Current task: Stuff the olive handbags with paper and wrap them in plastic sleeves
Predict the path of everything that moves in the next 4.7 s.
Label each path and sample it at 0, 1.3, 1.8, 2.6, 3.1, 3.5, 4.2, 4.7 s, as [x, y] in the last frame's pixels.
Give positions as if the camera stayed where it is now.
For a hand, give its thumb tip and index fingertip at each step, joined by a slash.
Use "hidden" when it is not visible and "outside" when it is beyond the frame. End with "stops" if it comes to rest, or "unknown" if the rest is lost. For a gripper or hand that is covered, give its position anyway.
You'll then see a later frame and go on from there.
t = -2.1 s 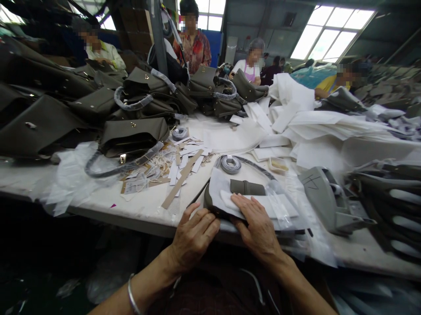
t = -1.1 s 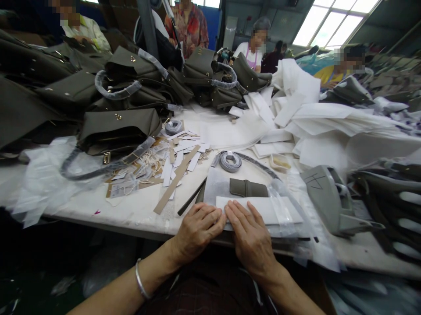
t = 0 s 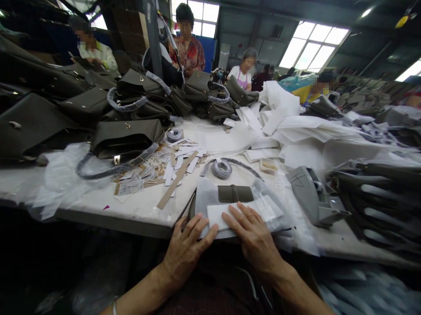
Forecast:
olive handbag bundle with white padding and coiled strap: [236, 205] [225, 194] [225, 195] [224, 196] [224, 196] [224, 198] [217, 199] [215, 198]
translucent plastic strip: hidden hidden hidden hidden [284, 202] [294, 215] [207, 225] [220, 222]
left hand: [204, 235]/[217, 227] [196, 216]/[206, 208] unknown
right hand: [243, 227]/[225, 215] [206, 211]/[201, 203] [266, 165]/[270, 160] [278, 181]/[282, 186] [278, 215]/[278, 216] [307, 207]/[294, 205] [217, 208]/[213, 196] [240, 197]/[238, 185]

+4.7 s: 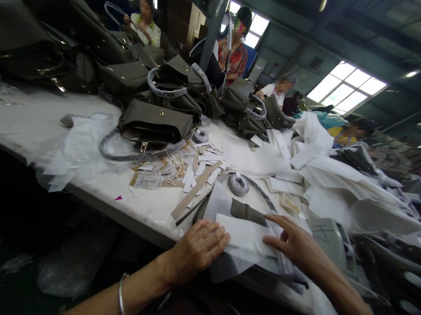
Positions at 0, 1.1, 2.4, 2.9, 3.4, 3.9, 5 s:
olive handbag bundle with white padding and coiled strap: [245, 232] [242, 231] [249, 214] [255, 217] [249, 197] [255, 233] [252, 231]
translucent plastic strip: [238, 258] [230, 218] [205, 213] [203, 223] [203, 208] [233, 248] [227, 264]
left hand: [219, 246]/[229, 239] [220, 247]/[235, 239] [201, 223]/[204, 209] [200, 221]/[204, 208] [201, 214]/[204, 198] [220, 244]/[233, 241] [219, 244]/[230, 239]
right hand: [265, 235]/[263, 217] [230, 187]/[230, 190] [220, 186]/[226, 167] [220, 182]/[219, 189] unknown

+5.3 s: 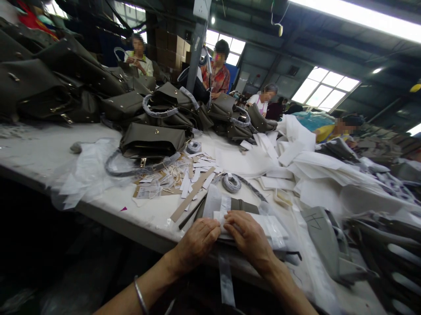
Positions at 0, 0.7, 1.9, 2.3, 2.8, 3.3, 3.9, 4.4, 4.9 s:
translucent plastic strip: [224, 255] [226, 257] [224, 248] [225, 230] [224, 223] [226, 239] [226, 240] [225, 233] [226, 249]
left hand: [215, 239]/[223, 232] [216, 241]/[224, 237] [218, 240]/[227, 234] [220, 240]/[226, 235] [220, 239]/[227, 239] [219, 239]/[226, 241] [220, 242]/[226, 245] [220, 244]/[226, 242] [217, 245]/[226, 242]
right hand: [227, 226]/[225, 228] [229, 261]/[223, 259] [232, 272]/[219, 271] [237, 240]/[223, 238] [230, 226]/[226, 230] [228, 205]/[222, 206] [231, 200]/[224, 197] [230, 259]/[220, 252] [235, 286]/[230, 289]

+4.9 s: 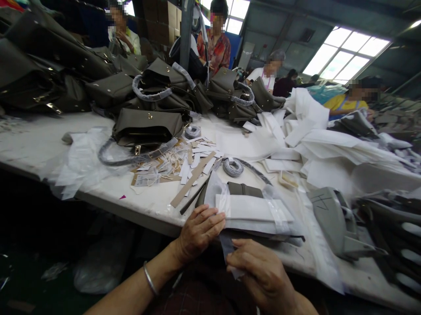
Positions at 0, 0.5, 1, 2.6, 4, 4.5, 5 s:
translucent plastic strip: [226, 233] [223, 208] [222, 202] [232, 203] [225, 201] stops
left hand: [217, 228]/[227, 226] [221, 232]/[227, 223] [221, 213]/[221, 220] [228, 226]/[235, 214] [227, 224]/[234, 213] stops
right hand: [235, 268]/[229, 271] [232, 228]/[225, 232] [221, 203]/[225, 207] [382, 236]/[377, 246] unknown

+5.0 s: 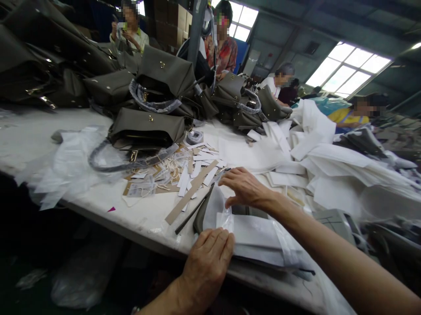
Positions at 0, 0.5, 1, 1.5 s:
translucent plastic strip: [225, 220] [227, 221] [234, 232] [234, 232]
left hand: [227, 251]/[235, 237] [228, 252]/[237, 238] [196, 237]/[202, 228] [198, 225]/[206, 211]
right hand: [223, 210]/[217, 189] [228, 215]/[229, 188] [298, 237]/[292, 221] [275, 249]/[277, 225]

